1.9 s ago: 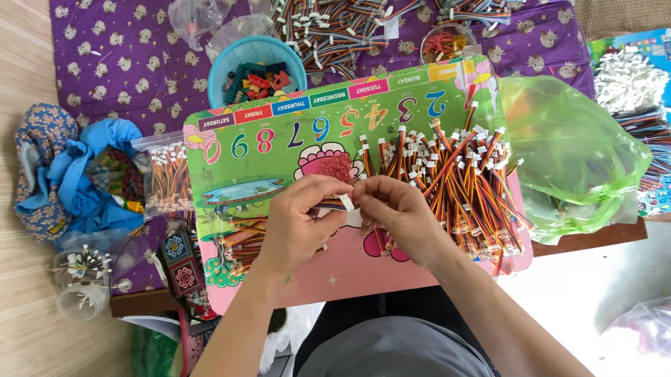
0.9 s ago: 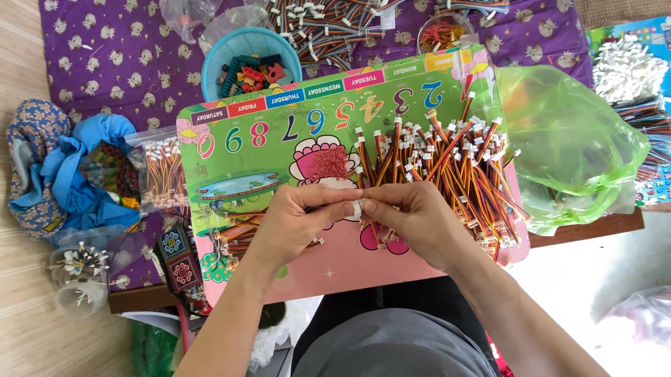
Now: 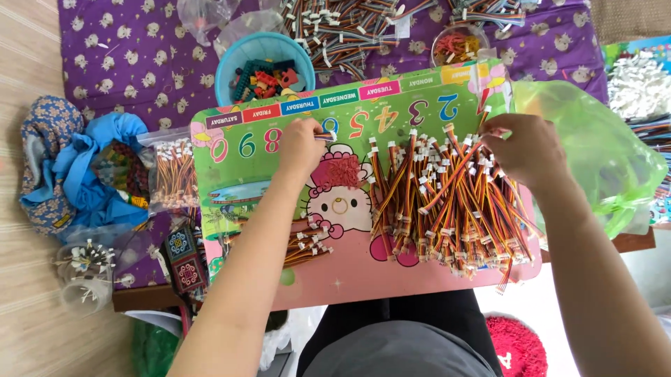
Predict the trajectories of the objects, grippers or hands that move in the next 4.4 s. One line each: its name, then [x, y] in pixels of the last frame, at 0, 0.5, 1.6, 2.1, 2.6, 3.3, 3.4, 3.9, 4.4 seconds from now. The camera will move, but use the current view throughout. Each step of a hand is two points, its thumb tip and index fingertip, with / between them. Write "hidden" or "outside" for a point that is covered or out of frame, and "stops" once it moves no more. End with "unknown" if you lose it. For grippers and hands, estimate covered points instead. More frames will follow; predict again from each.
short multicolour ribbon cable with wide white connector: [324, 136] [323, 142] [374, 224] [387, 226] [282, 227] [323, 194] [323, 194] [353, 220] [358, 230]
red-yellow-black cable with white plugs: [457, 174] [423, 180] [359, 190] [356, 221] [274, 233] hidden hidden hidden hidden
red-yellow-black cable with white plugs: hidden hidden hidden hidden hidden [519, 209] [502, 200] [345, 251] [342, 276]
left hand: [321, 140]/[321, 136] [334, 147]/[330, 144] [402, 222]/[407, 202] [399, 233]/[404, 212] [305, 225]/[301, 219] [318, 196]/[315, 185] [318, 196]/[315, 184] [364, 208]/[372, 207] [380, 224]/[386, 212]
right hand: [489, 134]/[481, 130] [460, 179]/[454, 169] [406, 217]/[392, 210] [401, 230]/[393, 221] [485, 165]/[494, 158] [547, 163]/[546, 148] [523, 167]/[519, 152] [371, 204]/[366, 203] [381, 220]/[371, 224]

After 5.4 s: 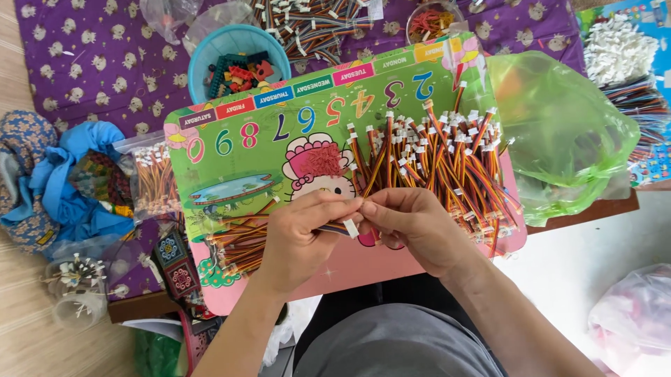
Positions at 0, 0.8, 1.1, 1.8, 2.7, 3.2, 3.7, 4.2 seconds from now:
short multicolour ribbon cable with wide white connector: [338, 227] [334, 232] [263, 236] [309, 193] [297, 218] [325, 202] [351, 188] [354, 232]
red-yellow-black cable with white plugs: [317, 222] [312, 232] [250, 241] hidden hidden hidden hidden hidden
red-yellow-black cable with white plugs: hidden hidden hidden [368, 176] [352, 211] [403, 227] [400, 219] [356, 222]
left hand: [356, 214]/[366, 207] [348, 232]/[352, 219] [279, 238]/[276, 227] [339, 188]/[338, 156] [321, 215]/[323, 209] [338, 186]/[341, 176] [358, 185]/[357, 179] [371, 226]/[374, 215]
right hand: [362, 207]/[357, 216] [353, 228]/[351, 234] [449, 118]/[450, 119] [400, 181]/[401, 180] [387, 232]/[383, 214] [389, 230]/[382, 231] [380, 214]/[379, 212] [380, 224]/[383, 186]

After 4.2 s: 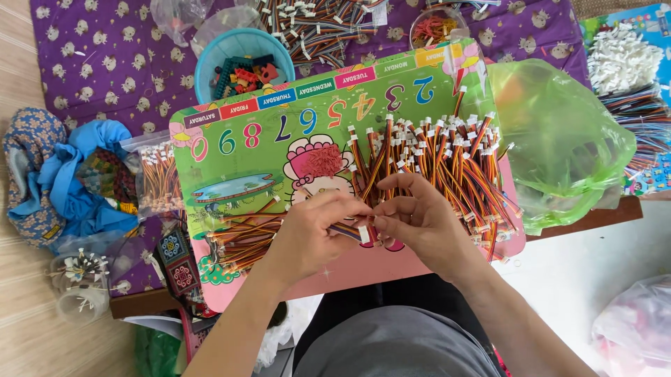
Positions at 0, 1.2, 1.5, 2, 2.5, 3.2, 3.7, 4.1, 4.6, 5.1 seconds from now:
short multicolour ribbon cable with wide white connector: [349, 230] [340, 235] [346, 238] [274, 230] [301, 169] [296, 170] [343, 200] [345, 208] [340, 203] [338, 213]
red-yellow-black cable with white plugs: [351, 221] [316, 231] [317, 237] [259, 237] hidden hidden hidden hidden hidden hidden
red-yellow-black cable with white plugs: hidden hidden hidden hidden [435, 176] [407, 192] [325, 200] [327, 204] [318, 203] [311, 214]
left hand: [366, 225]/[369, 214] [349, 237]/[361, 219] [361, 240]/[365, 225] [295, 236]/[284, 222] [299, 173]/[301, 168] [310, 172]/[311, 159] [353, 195]/[364, 180] [362, 197]/[374, 185] [354, 208]/[362, 185] [342, 222]/[346, 206]
right hand: [375, 223]/[379, 186] [369, 223]/[358, 223] [363, 231]/[355, 228] [416, 143]/[426, 137] [438, 140]/[432, 142] [457, 166]/[449, 156] [371, 187]/[366, 180] [374, 192]/[362, 190] [376, 197]/[367, 195] [359, 212]/[349, 206]

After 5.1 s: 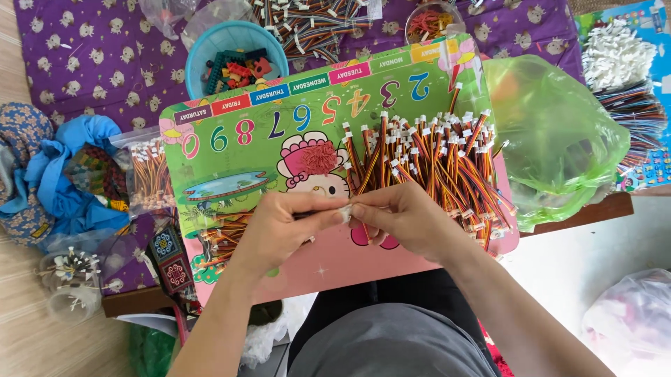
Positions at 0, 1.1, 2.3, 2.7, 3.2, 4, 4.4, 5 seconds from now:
short multicolour ribbon cable with wide white connector: [331, 214] [298, 175] [333, 206] [330, 208] [337, 214] [326, 211] [329, 218] [322, 234]
red-yellow-black cable with white plugs: hidden [396, 192] [355, 220] [357, 218] [356, 219] [351, 215] [309, 203] [316, 218]
left hand: [335, 223]/[340, 206] [291, 175]/[290, 169] [345, 187]/[354, 188] [344, 192]/[353, 187] [343, 204]/[347, 200] [340, 211]/[349, 194] [340, 217]/[350, 204] [358, 261]/[361, 208]
right hand: [353, 212]/[343, 206] [455, 150]/[445, 138] [360, 189]/[346, 191] [357, 194]/[346, 191] [355, 190]/[347, 185] [352, 206]/[345, 203] [355, 212]/[361, 188] [360, 215]/[354, 205]

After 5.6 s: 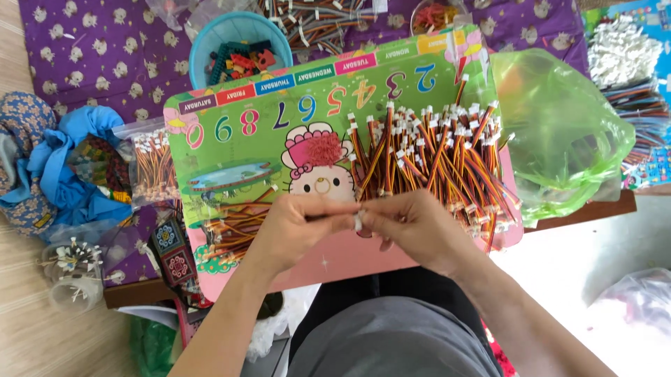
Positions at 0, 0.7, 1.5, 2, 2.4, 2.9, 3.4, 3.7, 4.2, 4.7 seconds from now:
short multicolour ribbon cable with wide white connector: [344, 220] [278, 181] [320, 174] [350, 215] [346, 218] [354, 204] [272, 225] [291, 169] [308, 155] [299, 151]
red-yellow-black cable with white plugs: hidden [442, 157] [358, 174] [332, 189] [330, 200] [320, 205] [256, 230] hidden hidden hidden
red-yellow-black cable with white plugs: hidden hidden hidden hidden hidden hidden hidden [443, 152] [459, 164] [375, 175]
left hand: [352, 222]/[356, 206] [282, 185]/[282, 178] [334, 178]/[345, 159] [366, 195]/[371, 175] [372, 202]/[373, 183] [363, 206]/[367, 186] [286, 230]/[282, 220] [296, 177]/[298, 170] [311, 161]/[304, 157] [310, 154]/[309, 146]
right hand: [361, 219]/[352, 213] [444, 129]/[448, 128] [395, 178]/[393, 168] [379, 192]/[372, 187] [371, 195]/[362, 190] [370, 205]/[362, 196] [416, 124]/[421, 118] [435, 120]/[432, 102] [473, 139]/[469, 134] [420, 167]/[408, 164]

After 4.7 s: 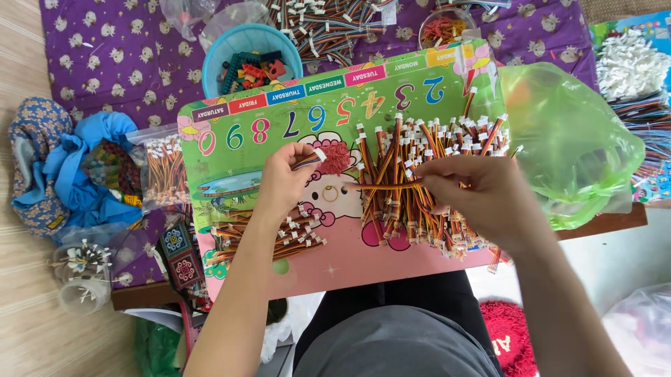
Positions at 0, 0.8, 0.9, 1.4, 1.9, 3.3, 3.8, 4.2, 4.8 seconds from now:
short multicolour ribbon cable with wide white connector: [308, 160] [350, 215] [349, 217] [358, 216] [279, 235] [356, 219] [369, 232] [361, 220] [285, 238]
red-yellow-black cable with white plugs: [384, 186] [325, 185] [322, 186] [327, 216] [264, 238] hidden hidden hidden hidden
red-yellow-black cable with white plugs: hidden hidden hidden hidden hidden [332, 187] [336, 193] [332, 217] [264, 241]
left hand: [319, 163]/[318, 156] [369, 195]/[379, 190] [370, 198]/[380, 191] [372, 222]/[376, 200] [290, 237]/[292, 231] [377, 200]/[379, 184] [380, 217]/[397, 201] [373, 223]/[389, 201] [296, 236]/[298, 232]
right hand: [428, 179]/[416, 176] [379, 198]/[371, 196] [381, 199]/[371, 196] [378, 216]/[370, 204] [464, 151]/[461, 149] [399, 198]/[401, 164] [399, 212]/[384, 214] [395, 214]/[380, 204] [452, 149]/[446, 146]

